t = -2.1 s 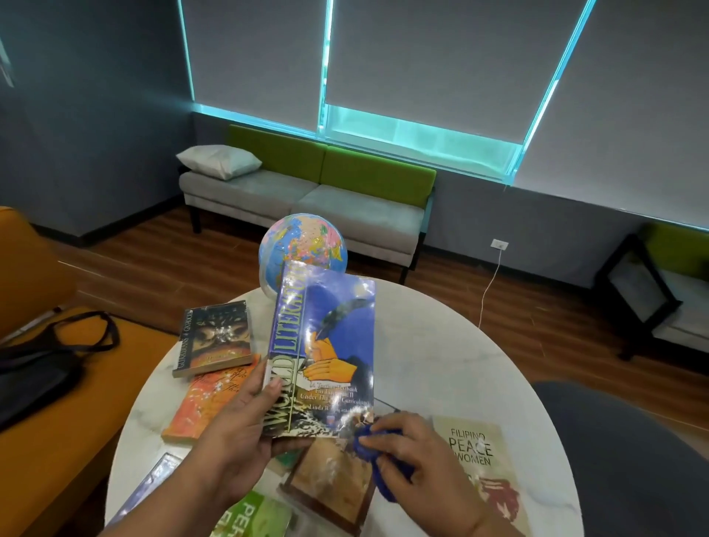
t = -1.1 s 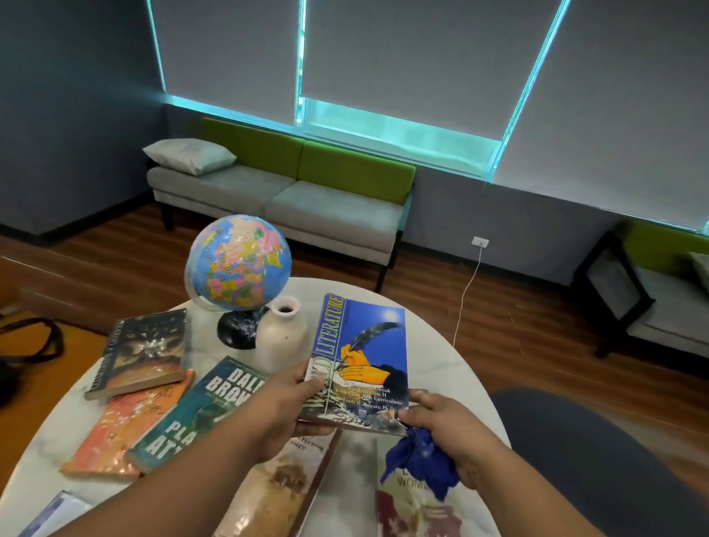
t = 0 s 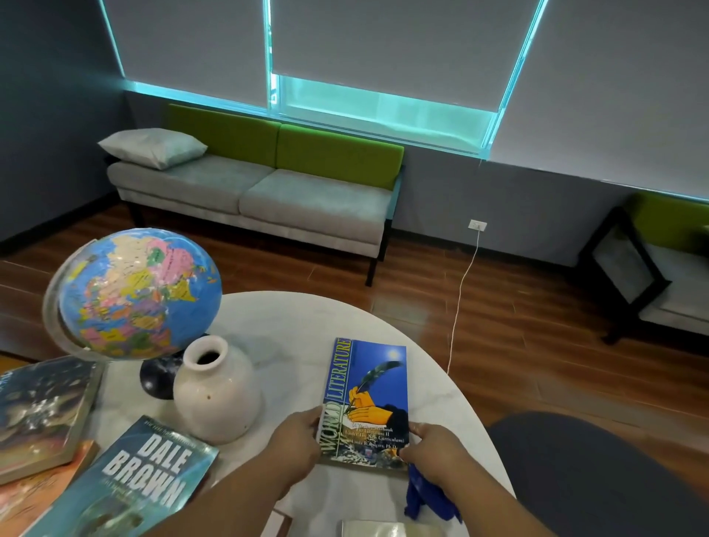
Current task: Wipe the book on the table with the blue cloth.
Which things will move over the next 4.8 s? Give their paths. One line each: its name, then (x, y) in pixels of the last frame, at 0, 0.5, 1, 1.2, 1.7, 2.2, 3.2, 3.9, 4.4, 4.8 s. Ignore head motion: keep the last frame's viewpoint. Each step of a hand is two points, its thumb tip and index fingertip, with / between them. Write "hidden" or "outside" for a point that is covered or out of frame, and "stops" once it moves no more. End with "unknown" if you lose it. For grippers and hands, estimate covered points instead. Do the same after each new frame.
blue cloth: (428, 496) (495, 522) outside outside outside outside outside outside outside outside
cream Filipino Peace Women book: (388, 530) (388, 530) outside outside outside stops
left hand: (324, 456)/(343, 421) (310, 500)/(325, 469) outside outside outside outside outside outside stops
right hand: (403, 452)/(401, 426) (460, 473)/(456, 478) outside outside outside outside outside outside outside outside

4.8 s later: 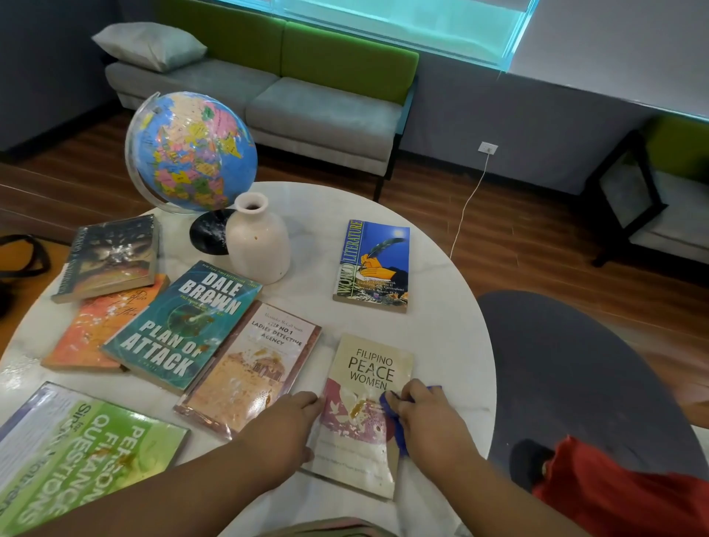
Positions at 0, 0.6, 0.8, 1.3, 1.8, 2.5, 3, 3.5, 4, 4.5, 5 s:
blue cloth: (394, 419) (394, 424) (396, 423) (387, 388) (391, 372) (374, 365) (365, 362) (377, 366) (393, 386) (389, 415) (390, 417)
right hand: (393, 413)/(385, 397) (393, 426)/(384, 403) (403, 412)/(382, 393) (394, 395)/(379, 359) (400, 380)/(384, 343) (383, 377)/(364, 340) (377, 370)/(349, 341) (386, 379)/(356, 355) (391, 387)/(372, 366) (378, 399)/(372, 394) (395, 434)/(384, 410)

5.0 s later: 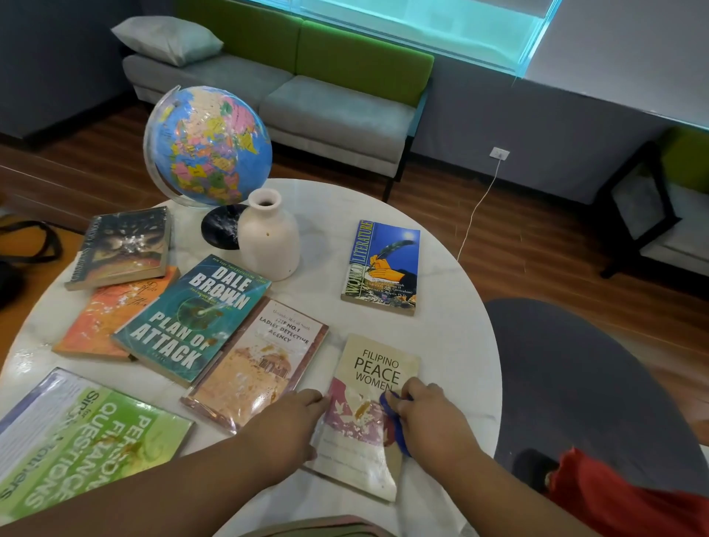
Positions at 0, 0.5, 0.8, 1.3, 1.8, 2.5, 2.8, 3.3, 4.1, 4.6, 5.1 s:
blue cloth: (394, 420) (383, 450) (386, 435) (384, 410) (380, 419) (381, 433) (382, 436) (396, 420) (377, 469) (379, 447) (372, 453)
right hand: (398, 437)/(388, 412) (383, 430)/(366, 413) (391, 428)/(372, 405) (392, 419)/(366, 386) (390, 421)/(367, 398) (381, 428)/(366, 409) (383, 428)/(372, 419) (393, 416)/(379, 386) (369, 444)/(357, 450) (378, 438)/(359, 411) (374, 469)/(347, 431)

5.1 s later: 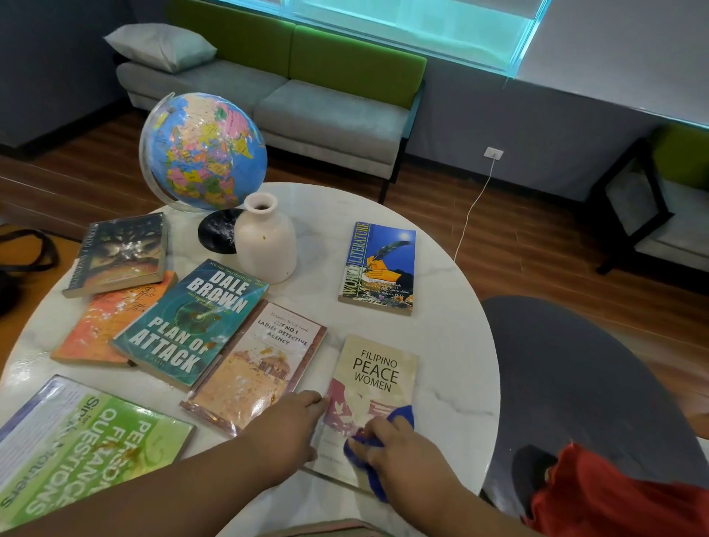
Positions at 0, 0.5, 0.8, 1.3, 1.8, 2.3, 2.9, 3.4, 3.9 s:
blue cloth: (372, 452) (373, 437) (372, 434) (366, 428) (378, 392) (376, 384) (365, 427) (358, 426) (339, 445)
right hand: (374, 468)/(347, 431) (375, 441)/(353, 407) (377, 443)/(351, 405) (377, 440)/(348, 395) (386, 416)/(369, 360) (382, 409)/(366, 354) (369, 434)/(343, 402) (362, 433)/(339, 399) (342, 463)/(315, 428)

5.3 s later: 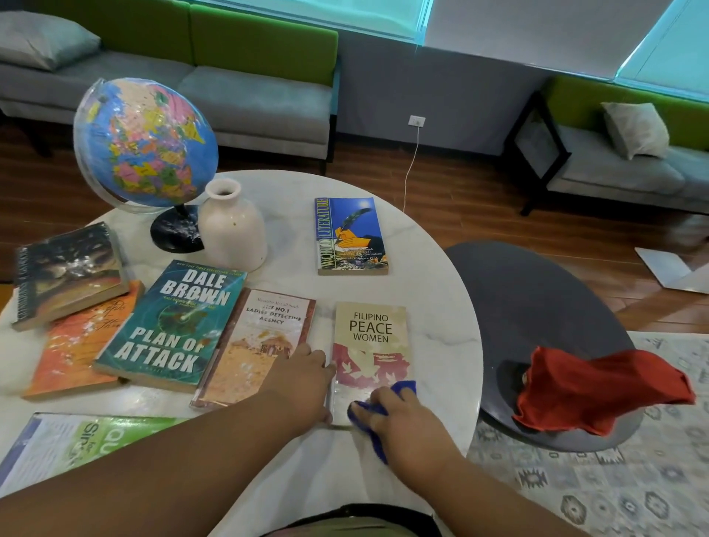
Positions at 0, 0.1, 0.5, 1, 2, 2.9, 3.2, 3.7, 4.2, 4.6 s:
blue cloth: (373, 420) (384, 416) (372, 414) (368, 399) (363, 346) (377, 321) (387, 342) (396, 345) (397, 349) (401, 324)
right hand: (381, 430)/(352, 392) (388, 421)/(364, 387) (377, 422)/(348, 387) (378, 412)/(350, 369) (375, 361)/(347, 326) (383, 342)/(368, 299) (392, 358)/(370, 316) (402, 359)/(386, 316) (405, 363)/(387, 321) (410, 333)/(402, 298)

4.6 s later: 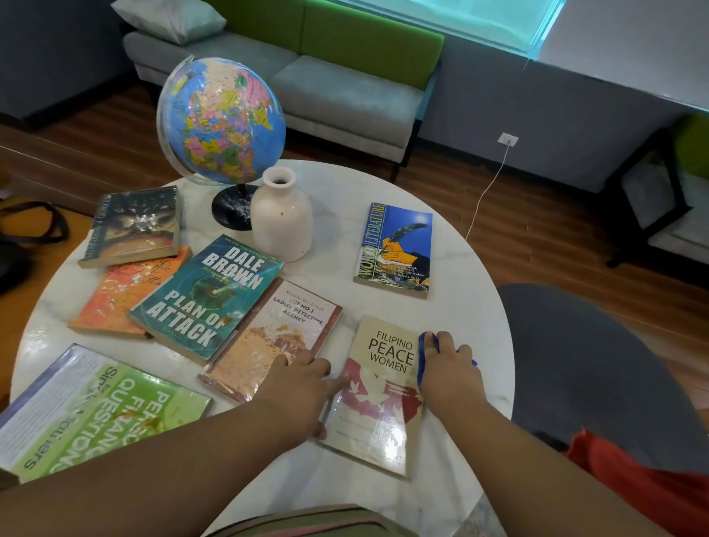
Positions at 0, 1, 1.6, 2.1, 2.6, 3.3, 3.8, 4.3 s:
blue cloth: (424, 358) (402, 373) (355, 412) (353, 432) (392, 433) (408, 369) (412, 368) (413, 388)
left hand: (331, 423)/(352, 362) (332, 421)/(351, 359) (332, 428)/(347, 363) (331, 427)/(348, 365) (330, 430)/(347, 366) (346, 431)/(334, 392) (367, 409)/(348, 388) (367, 447)/(361, 395)
right hand: (431, 370)/(433, 330) (396, 392)/(386, 344) (357, 460)/(340, 404) (347, 469)/(328, 433) (390, 473)/(368, 433) (404, 386)/(399, 338) (414, 389)/(413, 336) (414, 408)/(414, 353)

